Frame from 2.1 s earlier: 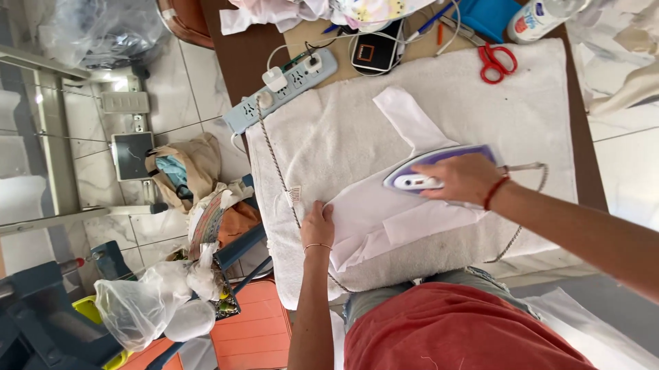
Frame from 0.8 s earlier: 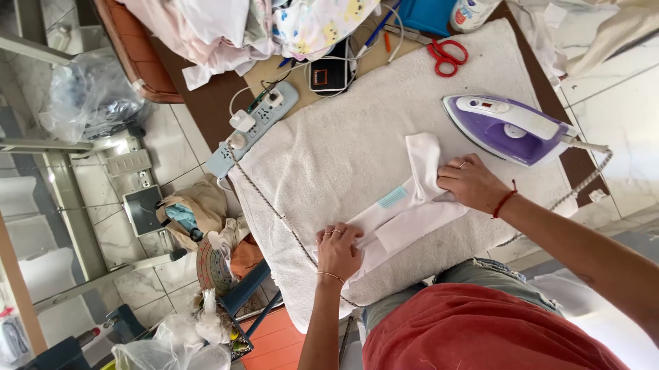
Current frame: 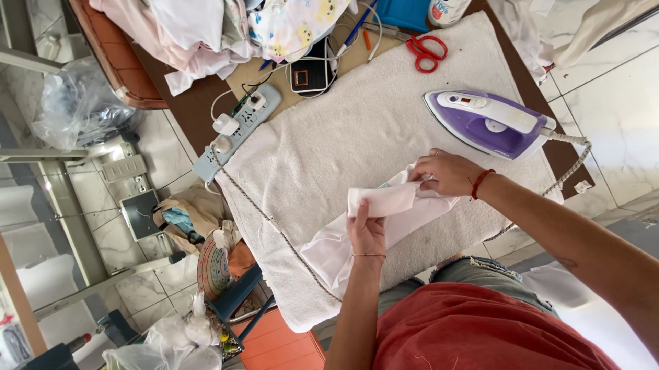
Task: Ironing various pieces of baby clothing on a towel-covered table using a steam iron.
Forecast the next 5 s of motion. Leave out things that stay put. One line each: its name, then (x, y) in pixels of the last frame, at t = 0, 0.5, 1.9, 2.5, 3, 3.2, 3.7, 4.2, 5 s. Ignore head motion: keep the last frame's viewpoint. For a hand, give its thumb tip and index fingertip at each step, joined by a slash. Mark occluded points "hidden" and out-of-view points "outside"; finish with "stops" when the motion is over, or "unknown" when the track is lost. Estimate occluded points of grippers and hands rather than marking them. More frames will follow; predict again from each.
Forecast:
white baby shirt with teal pocket: (383, 221) (377, 221) (404, 193) (397, 205) (418, 198) (433, 189) (441, 196) (447, 46) outside
left hand: (365, 197)/(359, 197) (366, 222)/(368, 208) (420, 226)/(424, 207) (404, 231)/(376, 202) (409, 228)/(391, 221) (440, 244)/(423, 197) (405, 202)/(395, 178) (356, 205)/(333, 180) (307, 144)/(301, 123)
right hand: (421, 190)/(416, 183) (395, 185)/(408, 179) (433, 196)/(431, 193) (402, 207)/(399, 173) (406, 241)/(412, 209) (423, 206)/(421, 200) (446, 198)/(440, 183) (446, 38)/(454, 18) outside

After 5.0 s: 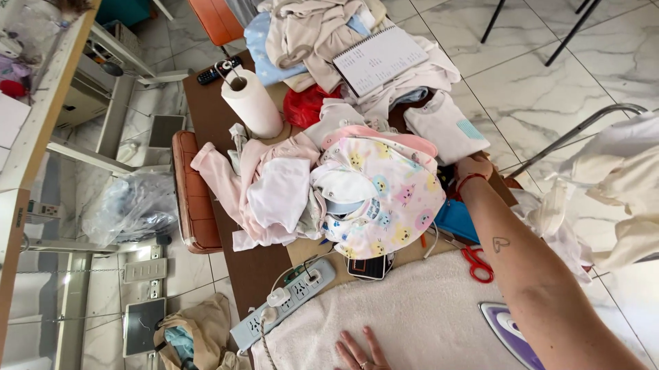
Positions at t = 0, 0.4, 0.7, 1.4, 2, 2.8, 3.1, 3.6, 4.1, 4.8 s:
white baby shirt with teal pocket: (446, 127) (458, 120) (458, 120) (458, 120) (458, 120) hidden hidden hidden hidden hidden
small white baby hat: (280, 193) (280, 193) (280, 193) outside outside outside outside outside outside outside
left hand: (367, 352)/(364, 328) outside/(361, 333) outside/(358, 337) outside outside outside outside outside outside outside
right hand: (467, 161)/(471, 158) (438, 139)/(438, 124) (294, 198)/(296, 156) outside outside outside outside outside outside outside

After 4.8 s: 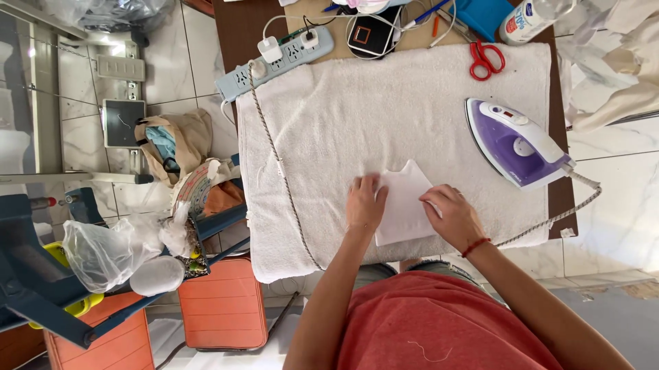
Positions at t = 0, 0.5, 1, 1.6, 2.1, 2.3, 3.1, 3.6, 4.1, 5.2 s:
purple and white steam iron: (517, 142) (517, 142) (517, 142) (500, 150) (414, 193) (422, 198) (415, 211) (411, 203) (400, 208) (472, 189)
small white baby hat: (404, 203) (402, 202) (401, 200) (402, 197) (392, 201) (387, 207) (387, 211) (387, 211) (387, 211) (397, 203)
left hand: (385, 191)/(377, 183) (395, 181)/(384, 173) (386, 174)/(385, 171) (379, 226)/(374, 225) (373, 238)/(364, 239) (370, 243)/(362, 245) (336, 230)/(327, 232) (336, 231)/(328, 232) (337, 229)/(329, 231) (384, 229)/(368, 228)
right hand: (424, 206)/(422, 202) (419, 213)/(421, 208) (423, 215)/(422, 207) (487, 153)/(505, 128) (411, 220)/(399, 194) (420, 227)/(401, 206) (411, 243)/(390, 220) (405, 233)/(388, 210) (395, 243)/(380, 218) (463, 197)/(476, 172)

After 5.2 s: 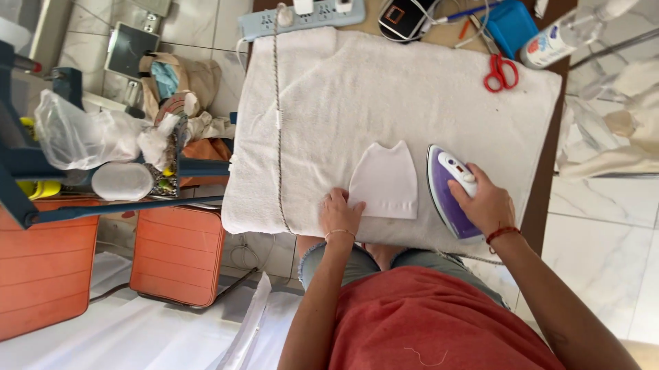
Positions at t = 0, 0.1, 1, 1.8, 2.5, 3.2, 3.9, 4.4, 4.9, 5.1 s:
purple and white steam iron: (457, 192) (462, 194) (435, 199) (385, 169) (426, 178) (419, 175) (417, 178) (411, 179) (406, 176) (403, 162)
small white baby hat: (384, 182) (387, 182) (394, 156) stops
left hand: (364, 205)/(348, 201) (367, 204)/(355, 202) (345, 188)/(342, 189) (327, 178)/(320, 183) stops
right hand: (448, 184)/(467, 168) (452, 184)/(471, 167) (434, 198)/(440, 169) (376, 166)/(379, 144) (418, 177)/(420, 156) (419, 167)/(432, 149) (412, 171)/(425, 151) (410, 170)/(422, 150) (402, 170)/(412, 149) (397, 156)/(406, 135)

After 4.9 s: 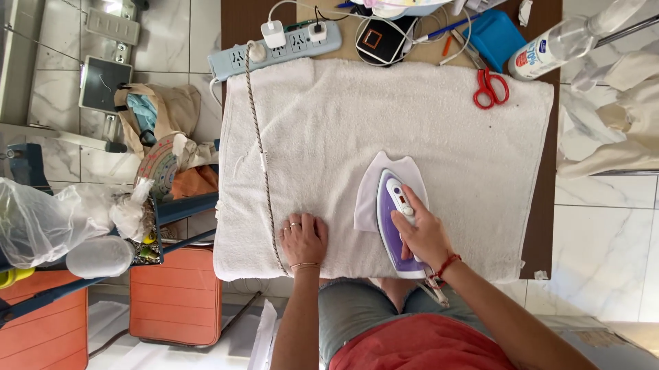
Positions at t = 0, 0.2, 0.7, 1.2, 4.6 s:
purple and white steam iron: (399, 221) (394, 207) (392, 214) (400, 233) (489, 205)
left hand: (316, 220)/(310, 226) (316, 221)/(310, 226) (317, 219)/(310, 226) (317, 219)/(311, 225) outside
right hand: (394, 217)/(402, 189) (387, 203)/(394, 175) (384, 208)/(391, 179) (393, 240)/(380, 208) (491, 210)/(530, 195)

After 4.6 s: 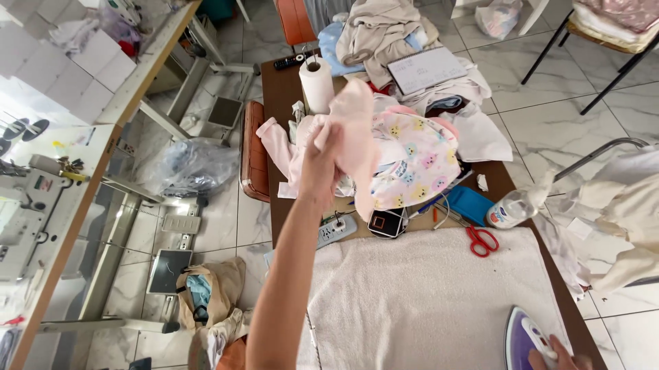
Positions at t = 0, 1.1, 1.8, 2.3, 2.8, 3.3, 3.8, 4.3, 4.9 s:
purple and white steam iron: (533, 344) hidden (538, 366) stops
small pale pink baby garment: (352, 139) outside outside (572, 246) hidden hidden hidden hidden hidden
pink baby pants: (281, 149) (281, 149) (281, 149) (281, 149) (306, 150) (313, 130) (352, 178) (475, 284) (489, 338)
left hand: (337, 128)/(338, 124) outside outside (382, 316)/(380, 301) (319, 175)/(289, 172) (318, 129)/(308, 127) (341, 168)/(334, 163) (497, 350)/(524, 315) (464, 295)/(498, 291)
right hand: (533, 353)/(561, 333) outside outside (645, 276)/(647, 262) unknown

